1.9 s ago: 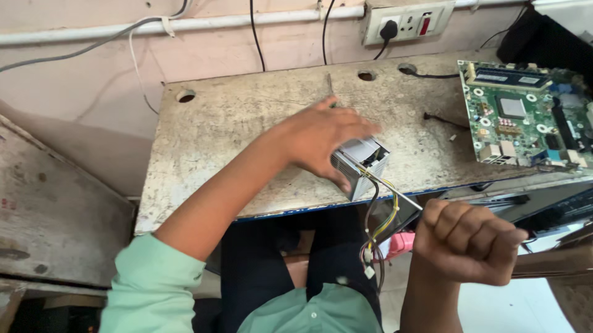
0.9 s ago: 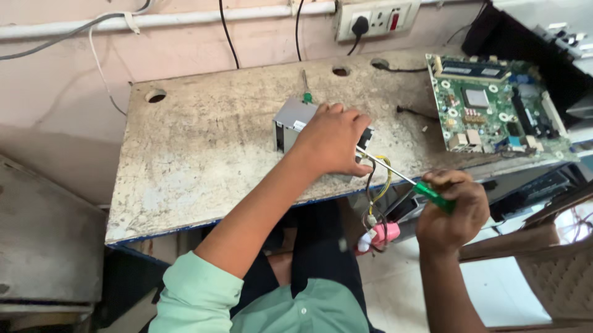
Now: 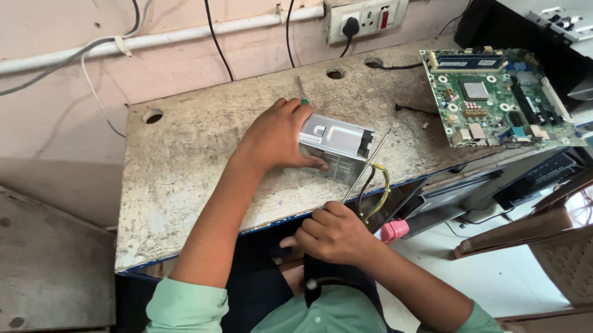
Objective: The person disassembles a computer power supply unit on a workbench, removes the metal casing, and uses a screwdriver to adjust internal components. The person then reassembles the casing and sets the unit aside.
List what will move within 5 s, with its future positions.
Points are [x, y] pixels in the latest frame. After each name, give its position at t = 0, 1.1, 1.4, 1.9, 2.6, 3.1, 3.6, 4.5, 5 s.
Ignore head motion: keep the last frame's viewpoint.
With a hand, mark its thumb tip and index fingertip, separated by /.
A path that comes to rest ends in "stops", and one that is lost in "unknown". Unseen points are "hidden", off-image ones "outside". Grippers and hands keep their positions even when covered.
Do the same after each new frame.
power supply unit with wires: [332, 143] [334, 159] [331, 150] [334, 145] [329, 143] [328, 141] [309, 149] [312, 144] [306, 152]
vented metal casing cover: [334, 166] [338, 175] [335, 170] [336, 172] [332, 171] [331, 165] [325, 186] [330, 179] [313, 185]
long green-handled screwdriver: [350, 191] [341, 148] [339, 137] [422, 116] [402, 207] [379, 210] [351, 261] [366, 251] [342, 213]
left hand: [322, 176]/[310, 113] [317, 181]/[310, 140] [323, 182]/[323, 121] [317, 176]/[315, 124] [317, 177]/[314, 114] [317, 173]/[310, 112] [300, 203]/[284, 175] [316, 205]/[305, 202] [289, 196]/[273, 197]
right hand: [283, 240]/[313, 240] [263, 126]/[263, 122] [278, 108]/[309, 113] [385, 44]/[408, 82] [371, 160]/[375, 172] [371, 158]/[372, 170] [320, 201]/[322, 205] [325, 204]/[321, 198] [314, 214]/[309, 199]

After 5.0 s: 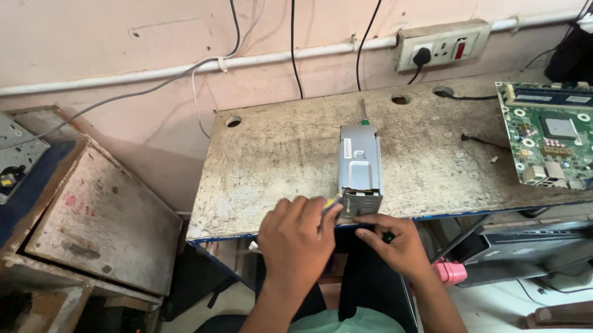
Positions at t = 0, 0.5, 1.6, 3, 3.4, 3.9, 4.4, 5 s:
power supply unit with wires: [359, 168] [352, 167] [355, 183] [336, 170] [334, 172] [323, 172] [305, 176] [298, 179]
vented metal casing cover: [363, 205] [343, 203] [362, 207] [383, 188] [390, 190] [401, 185] [407, 178] [405, 169]
long green-handled screwdriver: [389, 239] [386, 289] [419, 213] [443, 232] [453, 232] stops
left hand: [337, 208]/[322, 206] [328, 208]/[313, 192] [349, 199]/[358, 164] [326, 161]/[340, 136] [316, 180]/[312, 139] [305, 176]/[296, 138] [286, 182]/[276, 145] [266, 183]/[266, 151]
right hand: [359, 234]/[357, 218] [349, 222]/[383, 188] [383, 198]/[369, 173] [405, 219]/[417, 171] [412, 219]/[419, 173] [421, 215]/[424, 171] [434, 207]/[432, 163] [428, 205]/[443, 150]

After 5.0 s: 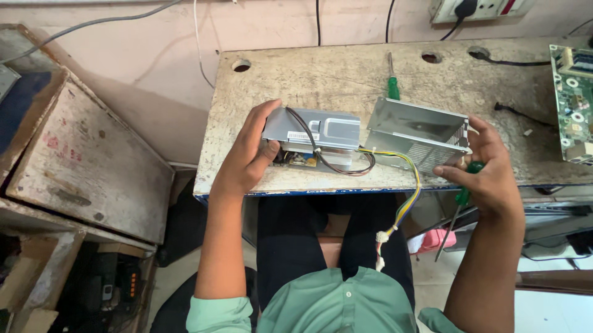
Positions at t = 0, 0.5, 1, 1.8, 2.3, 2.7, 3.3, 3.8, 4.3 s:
power supply unit with wires: [312, 137] [311, 130] [313, 125] [311, 135] [318, 145] [318, 145] [306, 145] [307, 144] [314, 146]
vented metal casing cover: [419, 136] [415, 136] [413, 138] [417, 136] [419, 136] [422, 126] [411, 138] [432, 130] [451, 129]
long green-handled screwdriver: [461, 202] [459, 200] [459, 200] [459, 199] [459, 199] [457, 195] [445, 197] [443, 199] [493, 189]
left hand: [279, 139]/[278, 103] [277, 117]/[278, 102] [279, 91]/[285, 90] [275, 99]/[285, 103] [285, 106]/[294, 111] [283, 107]/[292, 109] [273, 112]/[283, 113] [275, 111]/[286, 113] [280, 112]/[291, 112]
right hand: [438, 174]/[462, 118] [437, 173]/[455, 121] [438, 173]/[457, 123] [438, 173]/[457, 122] [440, 172]/[459, 121] [439, 163]/[472, 122] [425, 179]/[462, 144] [432, 167]/[477, 130] [457, 179]/[480, 149]

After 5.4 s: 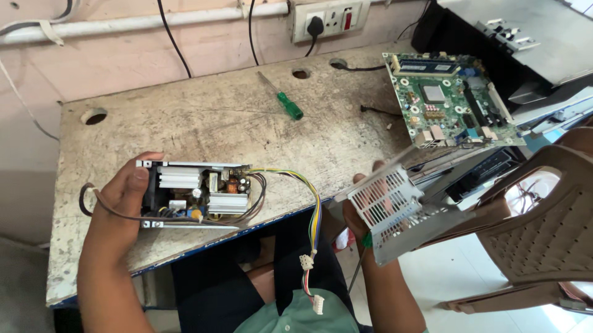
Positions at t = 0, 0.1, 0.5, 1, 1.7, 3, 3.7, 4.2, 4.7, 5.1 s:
power supply unit with wires: [195, 194] [195, 195] [186, 196] [184, 196] [211, 193] [257, 245] [238, 209] [239, 205] stops
vented metal casing cover: [400, 208] [397, 210] [332, 156] [322, 153] [348, 128] [354, 117] stops
long green-handled screwdriver: [366, 244] [365, 244] [356, 242] [355, 245] [386, 174] [328, 211] [310, 203] [308, 222] [328, 223] [344, 224]
left hand: [144, 168]/[159, 161] [144, 168]/[159, 161] [134, 170]/[152, 162] [130, 172]/[149, 162] [153, 170]/[169, 155] [210, 285]/[209, 276] [180, 199]/[175, 216] [185, 205]/[181, 212] [188, 202]/[183, 207] [191, 206]/[183, 209]
right hand: [401, 196]/[372, 166] [399, 195]/[366, 168] [387, 185]/[345, 178] [377, 179]/[336, 178] [351, 157]/[395, 126] [309, 250]/[288, 194] [280, 227]/[269, 182] [291, 219]/[277, 184] [292, 226]/[235, 209] [310, 192]/[274, 160]

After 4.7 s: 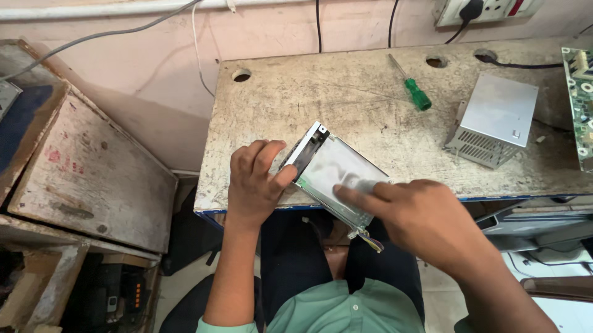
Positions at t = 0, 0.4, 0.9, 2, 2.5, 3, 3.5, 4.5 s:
power supply unit with wires: [335, 178] [338, 177] [331, 174] [332, 171] [337, 172] [337, 172] [326, 167] [325, 144]
long green-handled screwdriver: [421, 226] [440, 233] [468, 242] hidden [447, 242] [435, 201] [426, 168] [425, 177]
left hand: [292, 165]/[290, 168] [294, 170]/[290, 170] [281, 169]/[284, 162] [282, 174]/[289, 154] [284, 173]/[293, 154] [282, 170]/[293, 152] [296, 181]/[292, 144] [295, 131]/[285, 112]
right hand: [385, 216]/[335, 183] [412, 188]/[385, 146] [445, 168]/[423, 157] [375, 218]/[376, 186] [426, 205]/[439, 196] [386, 185]/[387, 176] [375, 159]/[372, 144] [373, 149]/[371, 139]

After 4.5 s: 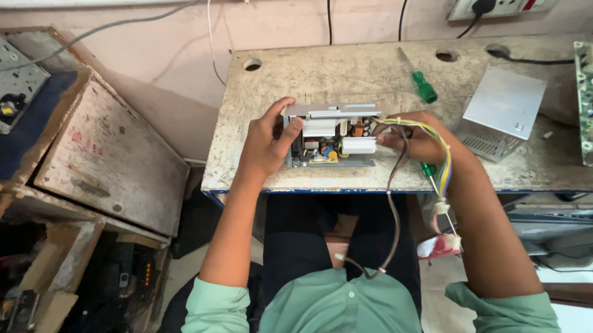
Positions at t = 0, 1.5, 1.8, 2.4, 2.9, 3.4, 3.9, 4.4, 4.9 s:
power supply unit with wires: [332, 136] [332, 127] [334, 135] [330, 137] [330, 140] [329, 140] [326, 140] [324, 141] [317, 140]
long green-handled screwdriver: [430, 172] [435, 156] [427, 100] [444, 80] [451, 82] [442, 87] [452, 83] [440, 84] [437, 83]
left hand: [302, 121]/[294, 102] [302, 148]/[289, 93] [299, 157]/[290, 94] [295, 155]/[286, 97] [295, 158]/[288, 102] [296, 158]/[288, 102] [292, 159]/[285, 103] [291, 159]/[283, 104] [285, 159]/[282, 103]
right hand: [379, 143]/[378, 133] [412, 106]/[401, 95] [416, 46]/[401, 31] [516, 7]/[490, 24] [496, 4]/[479, 52] [472, 21]/[475, 53] [487, 13]/[492, 54] [472, 15]/[475, 52] [465, 13]/[464, 45]

